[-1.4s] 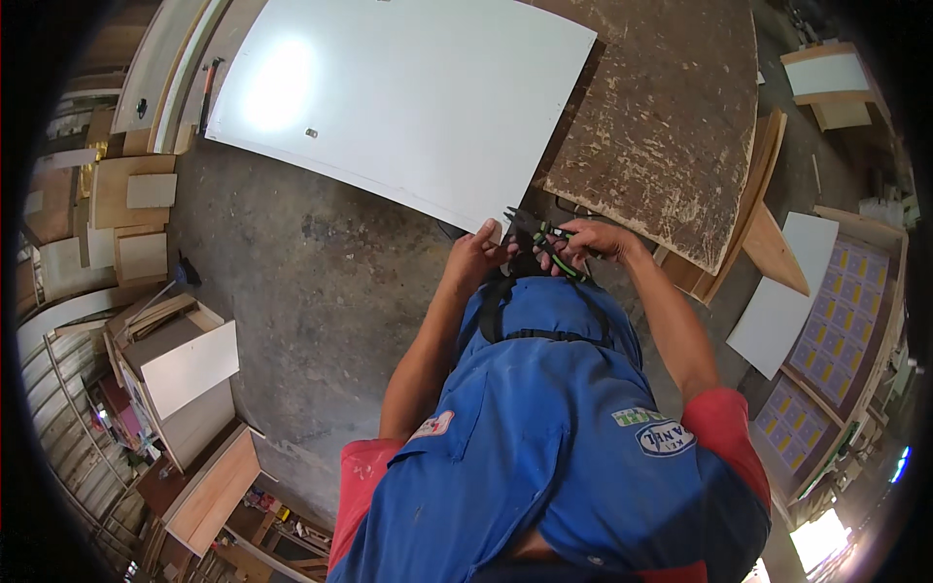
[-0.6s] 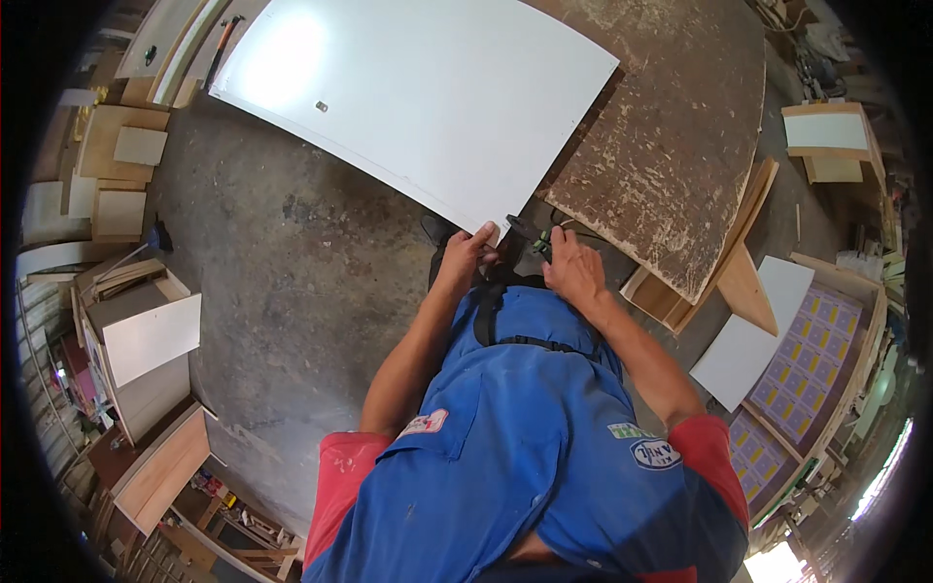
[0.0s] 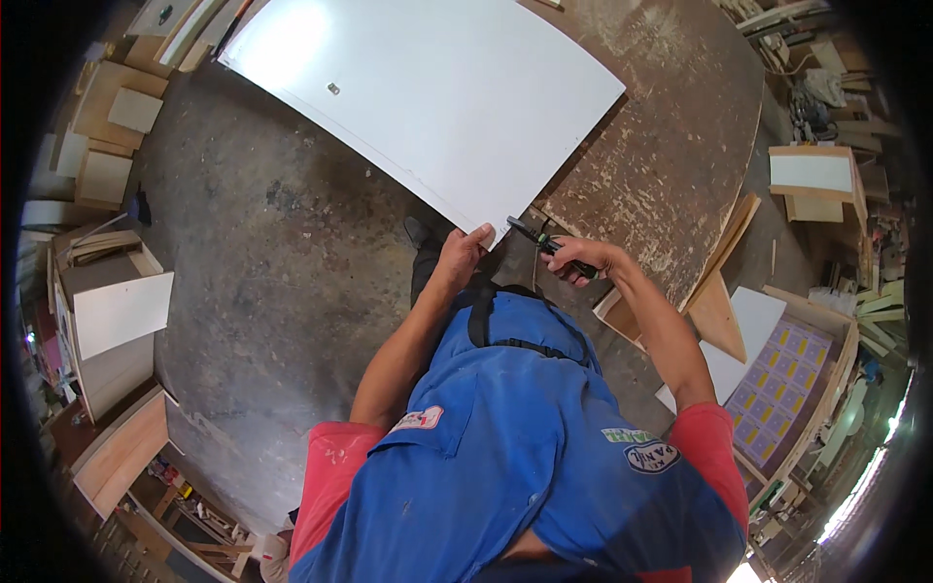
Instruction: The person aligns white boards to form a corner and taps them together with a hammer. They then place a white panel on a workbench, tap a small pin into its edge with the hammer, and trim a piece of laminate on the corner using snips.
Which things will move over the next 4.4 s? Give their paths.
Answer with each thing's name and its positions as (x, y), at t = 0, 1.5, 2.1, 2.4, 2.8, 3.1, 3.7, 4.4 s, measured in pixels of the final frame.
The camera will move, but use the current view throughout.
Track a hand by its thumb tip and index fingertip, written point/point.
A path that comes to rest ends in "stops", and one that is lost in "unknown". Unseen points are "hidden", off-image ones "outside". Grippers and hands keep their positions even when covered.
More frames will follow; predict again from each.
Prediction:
right hand: (551, 269)/(554, 262) (554, 274)/(545, 266) (548, 259)/(550, 239) (548, 262)/(550, 245) (535, 270)/(545, 268) (544, 265)/(553, 261) (545, 263)/(550, 250) (551, 277)/(551, 259)

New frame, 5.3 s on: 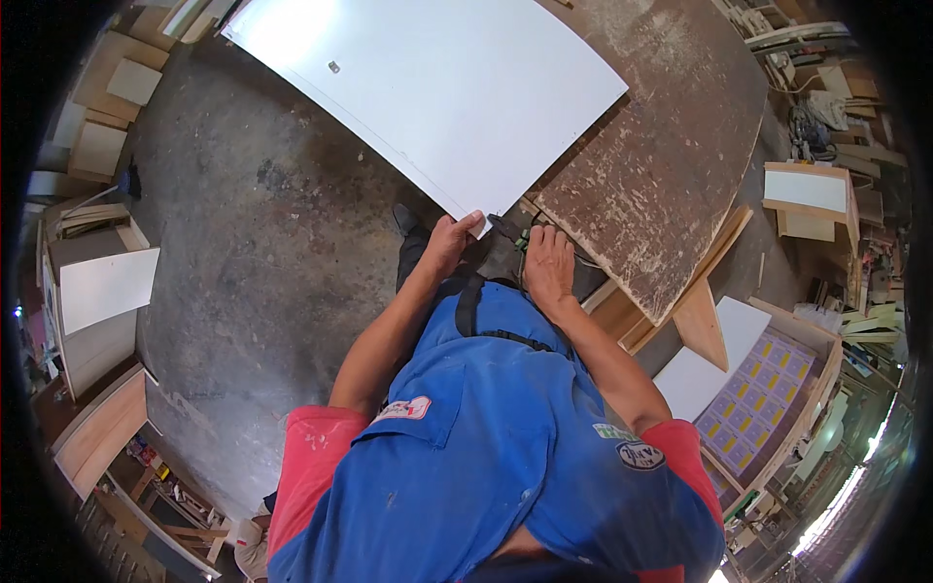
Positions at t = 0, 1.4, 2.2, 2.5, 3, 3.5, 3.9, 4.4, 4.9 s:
green and black snips: (520, 239) (528, 248) (527, 250) (528, 242) (541, 242) (522, 238) (511, 240) (538, 230) (547, 276)
left hand: (479, 214)/(483, 212) (463, 243)/(469, 230) (452, 205)/(455, 199) (477, 218)/(479, 202) (504, 224)/(503, 221) (460, 203)/(473, 166) (463, 205)/(476, 167) (475, 217)/(477, 164) (477, 202)/(477, 162)
right hand: (536, 246)/(537, 240) (527, 263)/(536, 243) (524, 264)/(535, 246) (522, 255)/(536, 236) (533, 252)/(547, 238) (528, 260)/(536, 232) (521, 255)/(528, 244) (530, 240)/(532, 252) (543, 293)/(547, 286)

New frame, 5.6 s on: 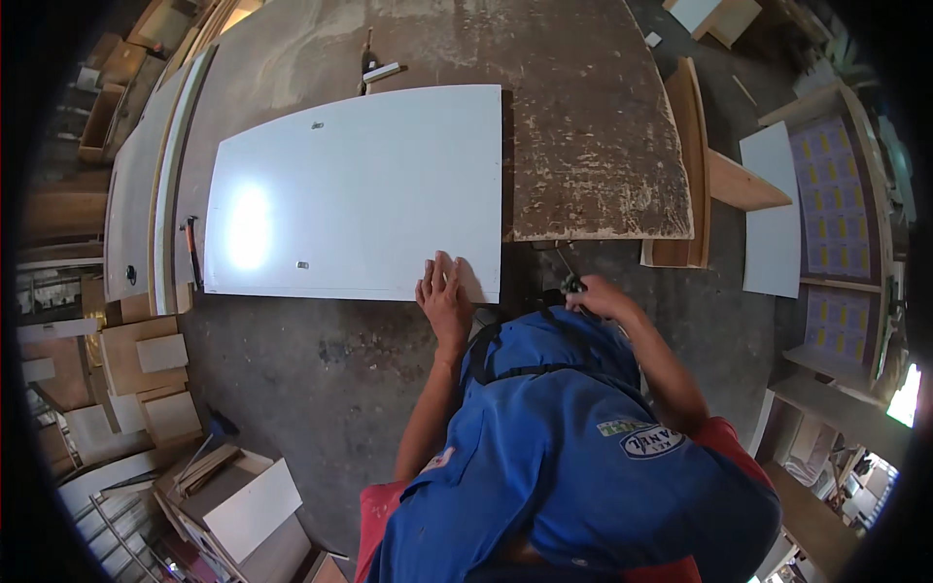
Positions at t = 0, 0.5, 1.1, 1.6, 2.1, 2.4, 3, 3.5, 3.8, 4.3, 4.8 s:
green and black snips: (573, 281) (563, 174) (582, 163) (582, 163) (582, 163) (582, 163) (582, 163) (582, 163) (582, 163) (582, 163) (570, 158)
boxy pedestal fan with wheel base: hidden hidden (776, 503) (763, 533) (746, 526) (747, 527) (754, 517) (757, 505) (750, 509) hidden hidden
left hand: (459, 285)/(459, 261) (451, 288)/(448, 261) (508, 228)/(519, 208) (550, 255)/(564, 238) (534, 339)/(530, 331) (542, 359)/(539, 349) (549, 353)/(548, 339) (558, 368)/(553, 356) (559, 366)/(556, 357) (443, 335)/(434, 329) (447, 258)/(415, 248)
right hand: (572, 297)/(570, 293) (570, 197)/(569, 186) (657, 248)/(663, 238) (787, 490)/(776, 502) (766, 515)/(761, 521) (767, 507)/(771, 509) (748, 540)/(761, 534) (747, 525)/(756, 530) (663, 412)/(664, 409) (635, 263)/(637, 248) (578, 175)/(582, 152)

